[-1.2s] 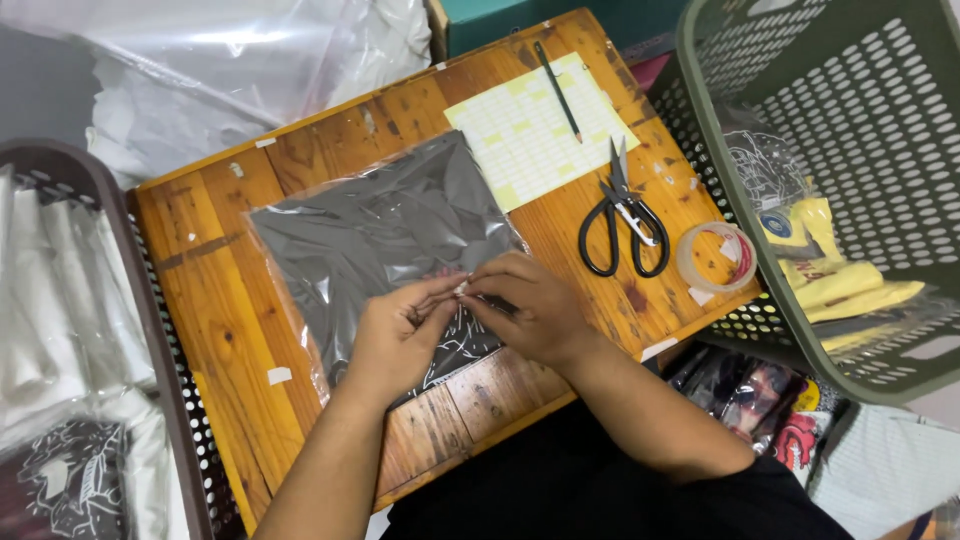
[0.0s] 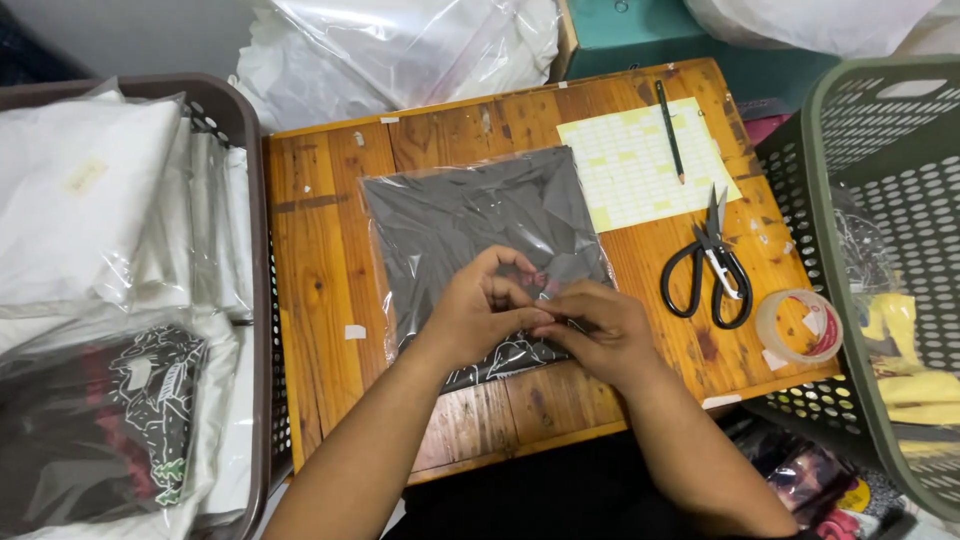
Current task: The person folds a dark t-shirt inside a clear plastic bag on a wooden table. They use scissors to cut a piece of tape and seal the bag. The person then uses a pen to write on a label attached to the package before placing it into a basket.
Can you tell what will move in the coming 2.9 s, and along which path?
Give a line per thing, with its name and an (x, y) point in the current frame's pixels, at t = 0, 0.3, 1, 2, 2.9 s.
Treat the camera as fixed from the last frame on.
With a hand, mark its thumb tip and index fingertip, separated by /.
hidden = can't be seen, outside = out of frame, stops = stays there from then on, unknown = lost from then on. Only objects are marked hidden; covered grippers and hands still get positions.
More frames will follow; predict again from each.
small piece of clear tape: (540, 299) (569, 273) hidden hidden hidden
left hand: (544, 322)/(534, 273) (480, 247)/(474, 244) (381, 226)/(366, 213) (386, 227)/(365, 215) (363, 202)/(366, 214)
right hand: (534, 330)/(539, 308) (583, 287)/(588, 275) (625, 219)/(621, 255) (686, 192)/(713, 191) (505, 363)/(485, 333)

